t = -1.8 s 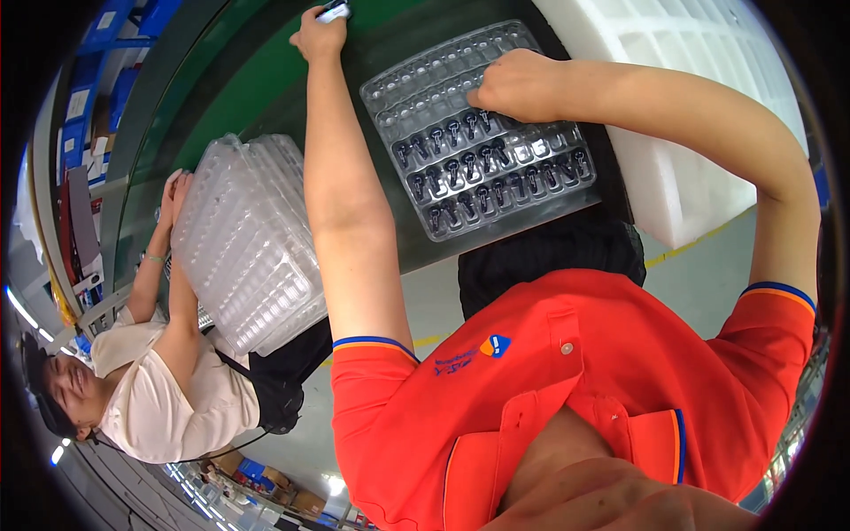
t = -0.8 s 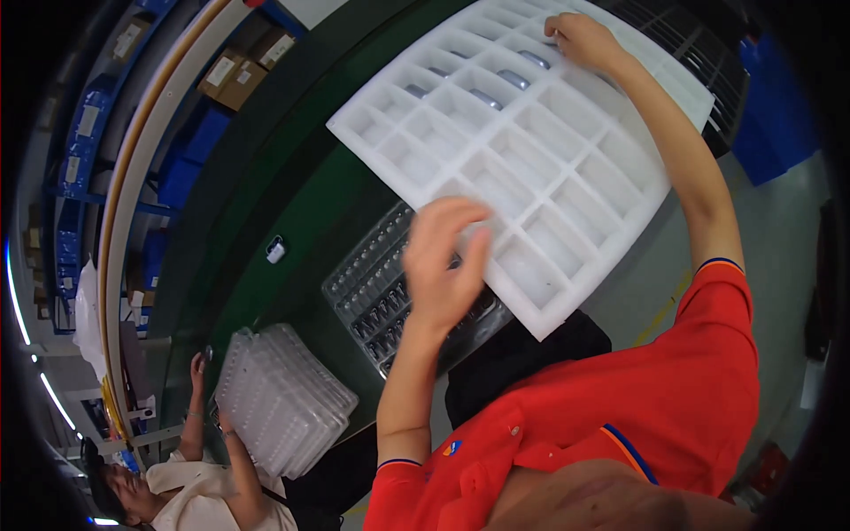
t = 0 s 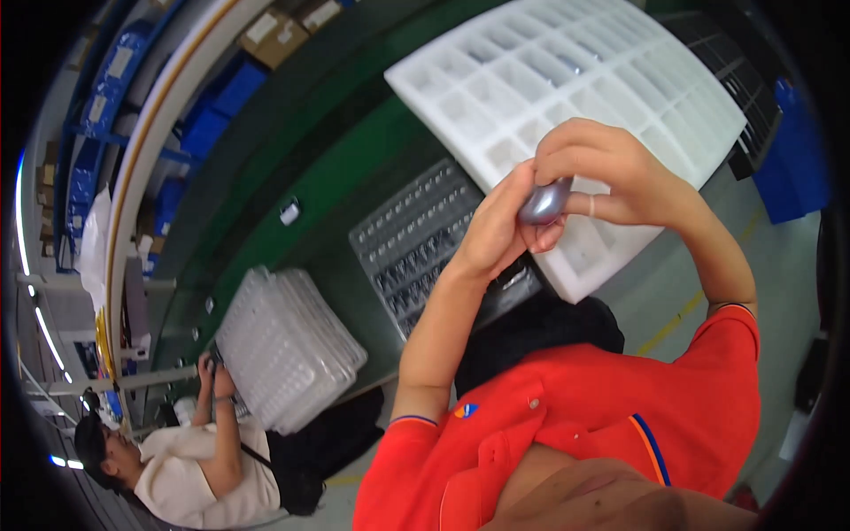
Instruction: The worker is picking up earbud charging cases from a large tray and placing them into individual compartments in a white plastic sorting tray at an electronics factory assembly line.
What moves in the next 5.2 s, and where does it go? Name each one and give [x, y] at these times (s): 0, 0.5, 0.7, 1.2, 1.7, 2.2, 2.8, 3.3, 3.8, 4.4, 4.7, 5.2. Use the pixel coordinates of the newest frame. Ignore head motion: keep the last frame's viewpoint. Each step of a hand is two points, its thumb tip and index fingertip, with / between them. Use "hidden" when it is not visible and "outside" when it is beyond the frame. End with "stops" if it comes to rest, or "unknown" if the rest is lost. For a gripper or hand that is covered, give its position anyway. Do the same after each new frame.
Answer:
silver-blue earbud charging case: [545, 200] [524, 234] [512, 263] [381, 233] [369, 163] [359, 162] [325, 171] stops
silver-blue earbud charging case: hidden hidden hidden hidden hidden hidden hidden hidden [644, 47] [476, 341] [449, 309] [425, 298]
dark blue earbud: hidden [532, 240] [507, 262] [465, 261] [468, 258] hidden hidden hidden hidden hidden hidden hidden
left hand: [515, 165]/[564, 170] [514, 263]/[472, 194] [514, 286]/[483, 238] [382, 246]/[367, 235] [365, 172]/[356, 165] [348, 170]/[344, 167] [343, 148]/[325, 143] [588, 178]/[581, 162] [577, 151]/[572, 149] [484, 287]/[500, 257] [492, 306]/[459, 265] [471, 313]/[436, 275]
right hand: [562, 200]/[552, 177] [529, 210]/[520, 174] [492, 278]/[498, 252] [476, 259]/[472, 250] [481, 255]/[467, 249] [479, 259]/[463, 247] [646, 260]/[621, 224] [663, 82]/[654, 69] [643, 54]/[635, 43] [516, 320]/[489, 278] [496, 254]/[487, 250] [464, 312]/[462, 289]

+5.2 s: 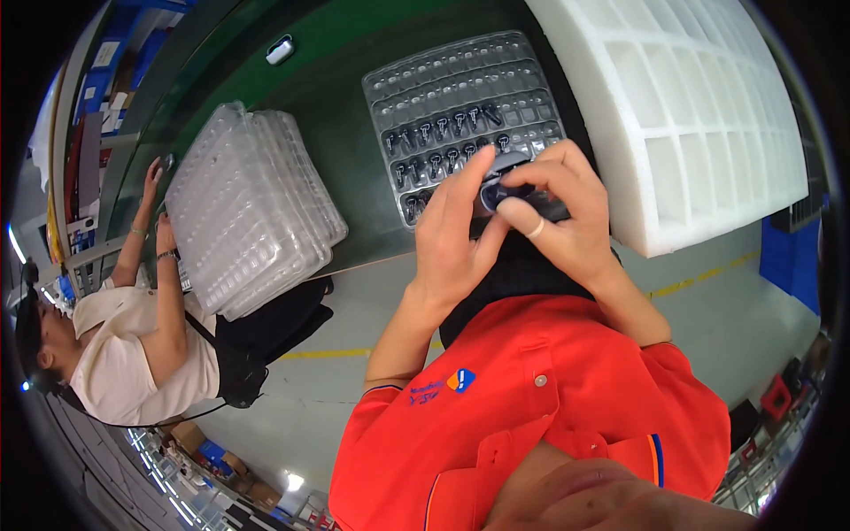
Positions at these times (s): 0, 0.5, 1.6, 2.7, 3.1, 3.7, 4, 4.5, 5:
white foam compartment tray: [684, 106] [684, 106] [680, 96] [707, 89] [723, 121] stops
silver-blue earbud charging case: [507, 179] [443, 139] outside stops
silver-blue earbud charging case: hidden hidden hidden [679, 112] [682, 102] [731, 135] [655, 185] [551, 139] [510, 136]
dark blue earbud: [518, 190] [527, 137] hidden hidden hidden hidden hidden hidden hidden
dark blue earbud: hidden hidden hidden hidden hidden hidden hidden [575, 165] [538, 143]
left hand: [504, 213]/[485, 150] [463, 165]/[424, 119] [523, 10]/outside [731, 254]/[757, 239] [709, 275]/[731, 268] [667, 99]/[675, 132] [652, 177]/[660, 149] [558, 188]/[519, 100] [526, 172]/[528, 105]
right hand: [505, 211]/[512, 181] [538, 141]/[538, 127] [657, 272]/[683, 270] [793, 151]/[790, 115] [700, 120]/[700, 110] [734, 157]/[719, 118] [676, 231]/[688, 158] [589, 151]/[599, 128] [533, 145]/[543, 126]

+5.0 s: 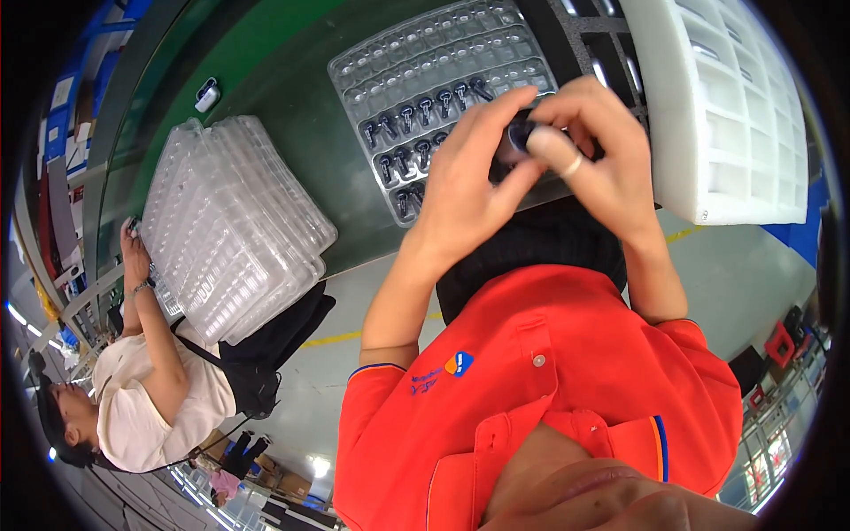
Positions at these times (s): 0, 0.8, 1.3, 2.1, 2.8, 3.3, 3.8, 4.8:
silver-blue earbud charging case: [521, 142] outside outside stops
silver-blue earbud charging case: [704, 50] [704, 50] [704, 50] [715, 57] [767, 157] [608, 183] [482, 185] outside
dark blue earbud: [545, 135] [537, 118] hidden hidden hidden hidden hidden hidden
dark blue earbud: hidden hidden hidden hidden hidden [606, 183] [506, 179] [478, 74]
left hand: [530, 164]/[531, 92] outside [496, 32]/[495, 21] [690, 14]/[686, 14] [700, 136]/[688, 83] [577, 200]/[550, 112] [496, 206]/[477, 154] outside
right hand: [539, 137]/[548, 115] [544, 114]/[540, 101] [784, 185]/[783, 166] [710, 69]/[687, 43] [725, 193]/[732, 103] [579, 209]/[606, 157] [512, 189]/[515, 164] [509, 82]/[500, 75]

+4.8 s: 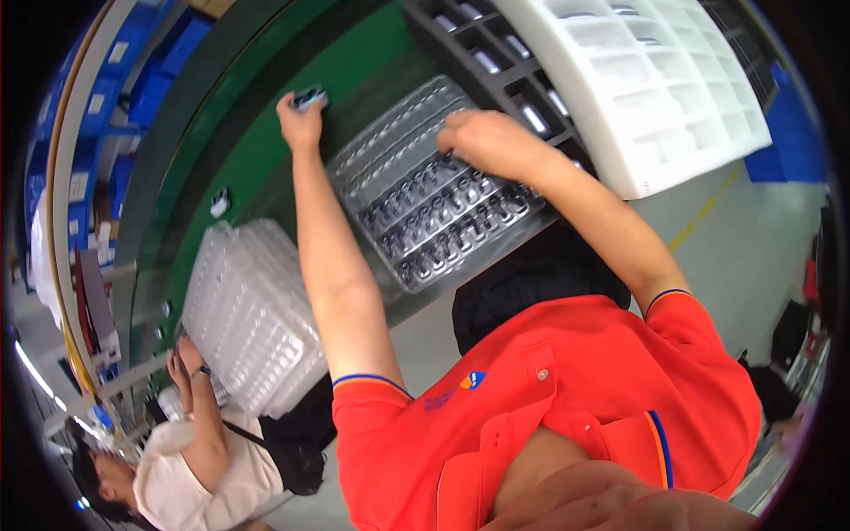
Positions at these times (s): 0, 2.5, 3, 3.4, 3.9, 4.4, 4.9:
silver-blue earbud charging case: [308, 98] [252, 173] [252, 173] [252, 173] [252, 173] [252, 173] hidden
silver-blue earbud charging case: [647, 41] [660, 45] [650, 39] [585, 239] [506, 219] [474, 220] [356, 127]
dark blue earbud: hidden hidden hidden hidden hidden [529, 214] [501, 142]
left hand: [329, 91]/[301, 86] [415, 164]/[411, 150] [393, 177]/[388, 166] [564, 233]/[592, 161] [558, 229]/[531, 184] [522, 237]/[487, 188] [334, 89]/[325, 82]
right hand: [473, 149]/[464, 145] [667, 51]/[650, 34] [651, 53]/[636, 22] [601, 258]/[583, 219] [562, 219]/[553, 177] [517, 225]/[514, 196] [507, 141]/[503, 131]

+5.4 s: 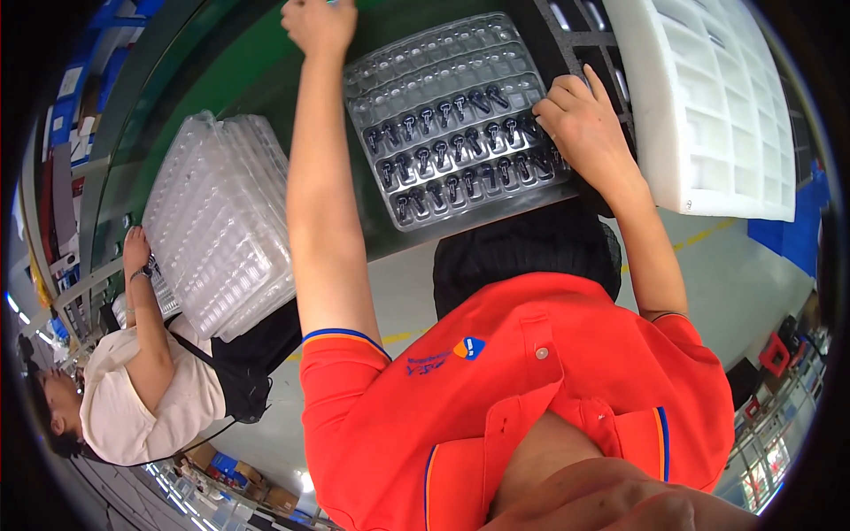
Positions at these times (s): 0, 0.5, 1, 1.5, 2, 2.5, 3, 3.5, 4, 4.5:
silver-blue earbud charging case: [329, 3] [306, 6] stops
silver-blue earbud charging case: [721, 40] [721, 40] [721, 40] [707, 34] [710, 36] hidden [706, 203] [518, 207] outside [315, 5]
dark blue earbud: [535, 117] [521, 101] [533, 116] hidden hidden hidden hidden hidden hidden hidden
left hand: [339, 0]/outside [513, 104]/[516, 86] [521, 135]/[529, 123] [632, 149]/[642, 141] [660, 210]/[683, 197] [669, 132]/[671, 127] [646, 190]/[626, 95] [519, 241]/[525, 203] outside [317, 7]/outside
right hand: [547, 117]/[544, 108] [559, 126]/[546, 107] [709, 36]/[703, 24] [709, 44]/[699, 26] [699, 31]/[697, 28] [743, 81]/[743, 52] [674, 178]/[669, 119] [519, 240]/[527, 207] [526, 78]/[522, 71] [508, 81]/[503, 79]

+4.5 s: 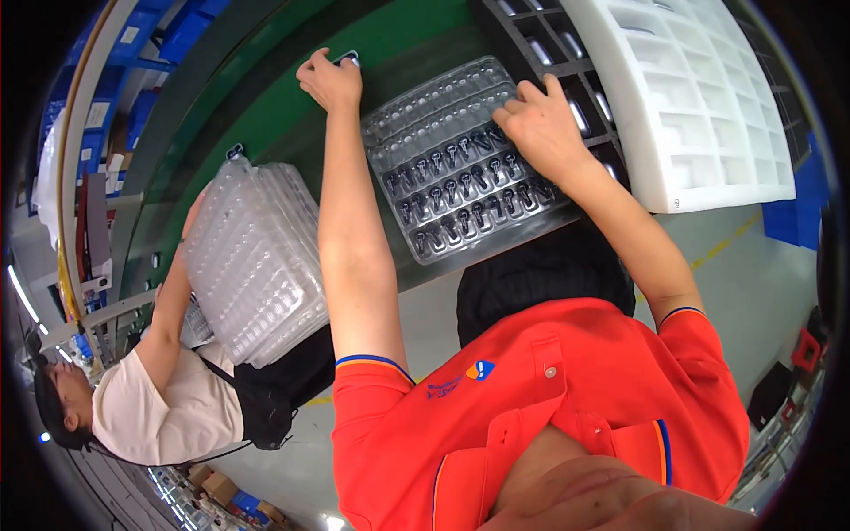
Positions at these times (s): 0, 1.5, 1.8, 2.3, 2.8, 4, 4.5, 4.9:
silver-blue earbud charging case: [345, 61] [301, 97] [301, 97] [301, 97] [301, 97] [301, 97] hidden hidden
silver-blue earbud charging case: hidden [692, 49] [623, 139] [509, 161] [481, 180] [316, 79] stops
dark blue earbud: hidden hidden hidden [539, 158] [540, 140] [517, 128] hidden hidden
left hand: [346, 61]/[324, 51] [648, 42]/[662, 68] [624, 155]/[609, 112] [523, 195]/[502, 163] [490, 199]/[469, 168] [517, 129]/[516, 120] [521, 158]/[519, 126] [427, 140]/[410, 118]
right hand: [513, 122]/[510, 120] [704, 70]/[695, 37] [636, 185]/[630, 104] [532, 168]/[530, 140] [553, 148]/[550, 131] [694, 22]/[686, 9] [648, 8]/[648, 8] [630, 24]/[625, 14]

